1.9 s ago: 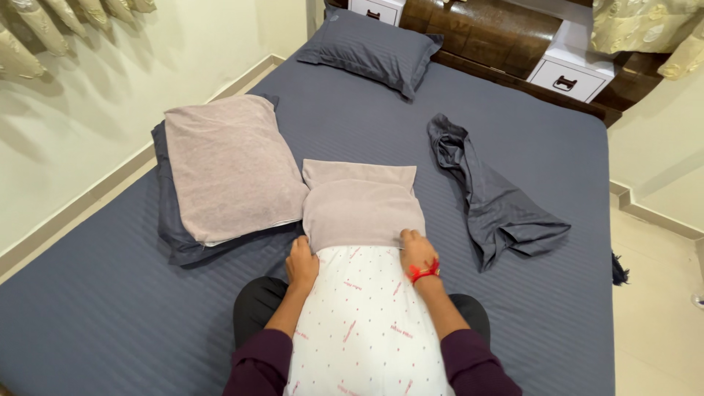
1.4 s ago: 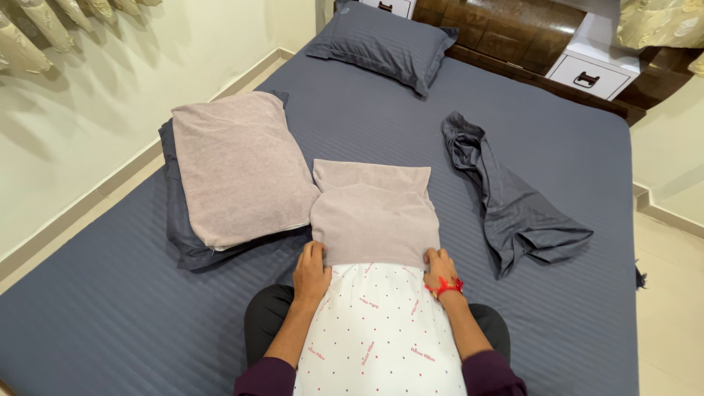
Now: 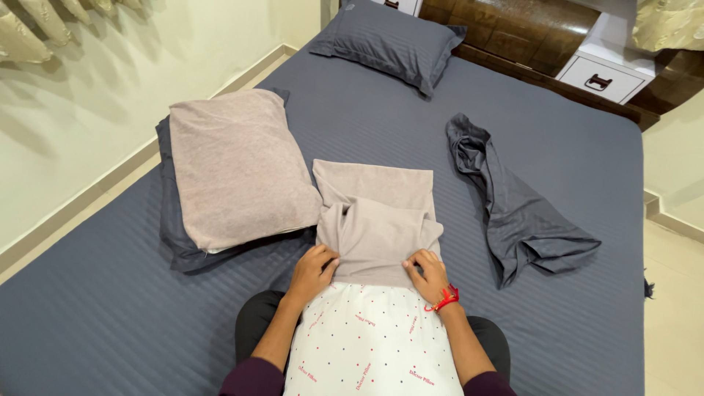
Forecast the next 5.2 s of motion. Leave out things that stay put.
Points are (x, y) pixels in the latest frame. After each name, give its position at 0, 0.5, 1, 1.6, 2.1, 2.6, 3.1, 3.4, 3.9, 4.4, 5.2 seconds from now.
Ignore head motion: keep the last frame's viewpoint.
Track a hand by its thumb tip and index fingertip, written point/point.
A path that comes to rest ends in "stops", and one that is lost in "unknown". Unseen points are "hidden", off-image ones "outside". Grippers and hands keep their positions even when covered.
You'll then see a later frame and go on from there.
beige pillow cover: (377, 225) (376, 227) (373, 230) (370, 233) (368, 237) (372, 244) (376, 247) (370, 247) (367, 248) (374, 253) (350, 238)
white dotted pillow: (372, 335) (373, 335) (372, 342) (372, 342) (369, 344) (370, 347) (373, 346) (367, 346) (366, 345) (369, 348) (388, 339)
left hand: (337, 262)/(337, 257) (322, 262)/(324, 255) (330, 269)/(323, 257) (332, 265)/(325, 268) (320, 263)/(310, 278) (330, 278)/(328, 275) (327, 266)/(320, 272) (322, 267)/(314, 277) (306, 261)/(300, 269) (308, 280)/(304, 286) (414, 261)/(389, 221)
right hand: (406, 263)/(411, 267) (432, 278)/(431, 270) (420, 277)/(426, 268) (417, 276)/(418, 283) (429, 285)/(432, 287) (410, 279)/(411, 276) (433, 280)/(432, 278) (427, 274)/(433, 283) (440, 272)/(438, 275) (438, 301)/(449, 310) (449, 257)/(425, 226)

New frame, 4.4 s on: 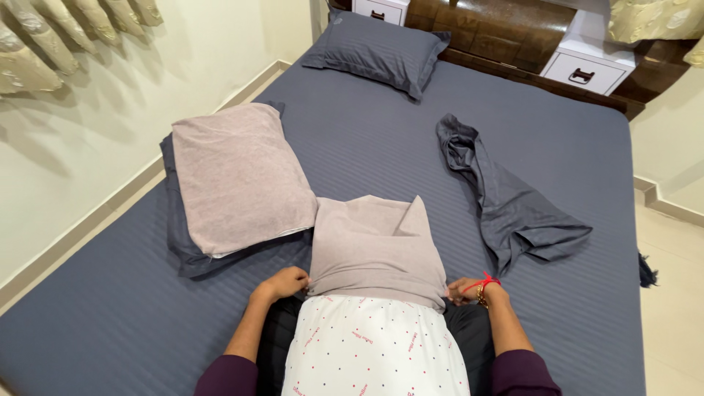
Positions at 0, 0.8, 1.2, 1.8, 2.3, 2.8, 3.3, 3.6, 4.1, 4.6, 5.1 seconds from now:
beige pillow cover: (374, 251) (348, 236) (380, 183) (388, 202) (399, 213) (387, 214) (385, 212) (386, 211) (384, 211) (386, 219) (387, 225)
white dotted pillow: (374, 343) (390, 330) (366, 296) (383, 311) (397, 307) (383, 298) (383, 302) (383, 301) (381, 304) (386, 317) (390, 329)
left hand: (311, 280)/(308, 287) (410, 254)/(385, 217) (358, 201)/(347, 189) (323, 255)/(322, 247) (354, 257)/(352, 246) (347, 256)/(339, 249) (358, 247)/(354, 249) (359, 258)/(355, 249) (362, 256)/(360, 252) (356, 260)/(358, 257) (332, 272)/(325, 265)
right hand: (439, 295)/(451, 303) (443, 247)/(419, 220) (411, 278)/(401, 272) (432, 242)/(434, 239) (433, 246)/(434, 243) (422, 252)/(427, 243) (405, 241)/(406, 244) (396, 250)/(399, 244) (395, 247)/(398, 247) (389, 261)/(387, 245) (424, 262)/(420, 254)

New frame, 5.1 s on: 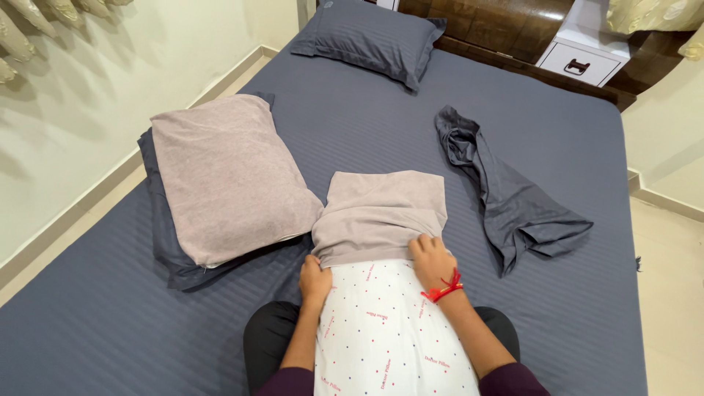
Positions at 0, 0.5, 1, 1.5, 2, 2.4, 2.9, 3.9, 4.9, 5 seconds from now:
beige pillow cover: (382, 218) (379, 220) (371, 239) (363, 246) (360, 254) (361, 256) (351, 256) (365, 255) (374, 257) (375, 261)
white dotted pillow: (387, 323) (382, 327) (378, 358) (371, 363) (373, 364) (376, 363) (372, 359) stops
left hand: (325, 267)/(318, 260) (324, 275)/(313, 261) (317, 289)/(320, 280) (327, 304)/(328, 298) (320, 290)/(316, 289) (306, 273)/(301, 274) (316, 282)/(296, 281) (327, 269)/(320, 257) (314, 261)/(306, 265) (313, 266)/(307, 271)
right hand: (420, 255)/(417, 247) (433, 274)/(431, 258) (410, 287)/(402, 276) (384, 276)/(384, 266) (393, 269)/(394, 268) (401, 282)/(402, 270) (403, 271)/(416, 265) (417, 278)/(417, 283) (446, 295)/(444, 297) (447, 299)/(444, 299)

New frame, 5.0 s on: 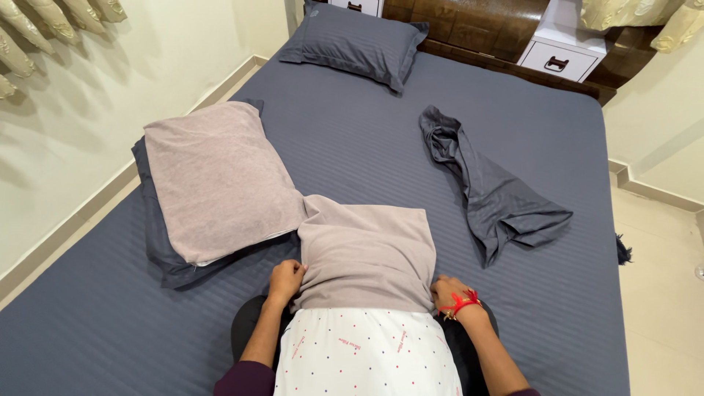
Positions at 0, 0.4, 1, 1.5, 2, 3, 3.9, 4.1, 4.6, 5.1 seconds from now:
beige pillow cover: (366, 259) (361, 270) (357, 264) (367, 234) (366, 248) (359, 252) (368, 258) stops
white dotted pillow: (366, 349) (367, 358) (363, 350) (365, 324) (366, 333) (367, 333) stops
left hand: (306, 265)/(301, 270) (291, 296)/(291, 294) (311, 270)/(307, 278) (301, 231)/(307, 229) (299, 261)/(298, 259) (309, 259)/(308, 258) (310, 261)/(307, 256) (312, 268)/(303, 277) (325, 265)/(330, 259) (319, 262)/(317, 260)
right hand: (436, 293)/(434, 294) (441, 309)/(442, 310) (417, 270)/(421, 262) (427, 235)/(426, 243) (431, 270)/(434, 270) (407, 255)/(413, 264) (438, 282)/(429, 283) (418, 260)/(421, 245) (403, 258)/(401, 246) (420, 258)/(420, 255)

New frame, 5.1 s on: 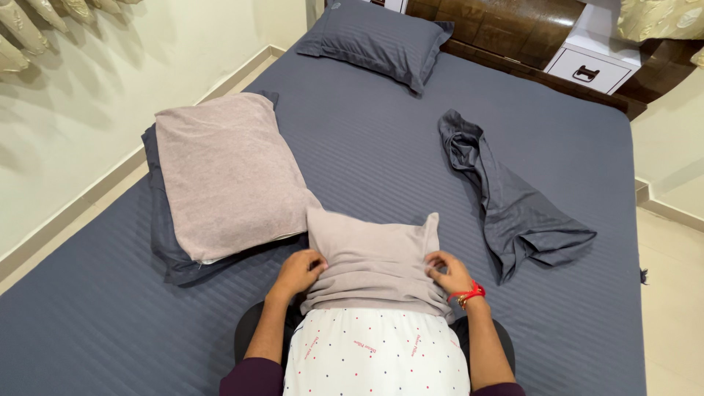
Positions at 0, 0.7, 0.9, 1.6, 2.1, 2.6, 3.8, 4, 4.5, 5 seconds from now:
beige pillow cover: (373, 266) (371, 273) (364, 286) (369, 282) (365, 285) (378, 206) (371, 228) (373, 232) stops
white dotted pillow: (375, 346) (373, 351) (367, 361) (367, 357) (367, 357) (370, 308) (380, 304) (386, 307) (369, 320) (375, 329)
left hand: (326, 266)/(323, 264) (306, 271)/(303, 281) (293, 288)/(288, 296) (319, 288)/(319, 284) (311, 299)/(298, 289) (323, 222)/(318, 208) (333, 225)/(323, 232) (333, 223)/(328, 224) (329, 229)/(318, 220) (366, 247)/(370, 229)
right hand: (430, 267)/(430, 264) (448, 298)/(446, 303) (447, 315)/(440, 313) (417, 297)/(413, 292) (440, 309)/(437, 309) (446, 235)/(444, 230) (313, 273)/(306, 278) (309, 291)/(314, 287) (392, 284)/(399, 260) (420, 299)/(419, 277)

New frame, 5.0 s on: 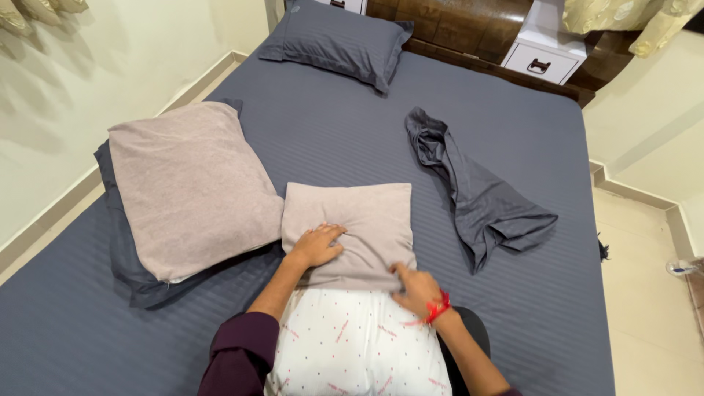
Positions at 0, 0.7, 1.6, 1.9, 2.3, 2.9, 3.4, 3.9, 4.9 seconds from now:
beige pillow cover: (349, 236) (355, 233) (348, 222) (352, 217) (346, 221) (349, 223) (345, 224) (356, 199) (349, 211)
white dotted pillow: (354, 328) (371, 315) (367, 302) (362, 299) (364, 309) (361, 309) (359, 310) (338, 293) (338, 305)
left hand: (340, 247)/(343, 229) (384, 217)/(377, 196) (360, 178)/(352, 165) (355, 219)/(345, 203) (349, 248)/(346, 244) (310, 243)/(303, 240) (303, 262)/(304, 262) (323, 227)/(315, 199) (293, 265)/(298, 241)
right hand: (396, 295)/(395, 272) (404, 272)/(413, 256) (418, 285)/(414, 262) (391, 235)/(394, 232) (396, 238)/(397, 238) (404, 243)/(410, 246) (382, 254)/(387, 253) (370, 266)/(363, 243) (305, 214)/(319, 172)

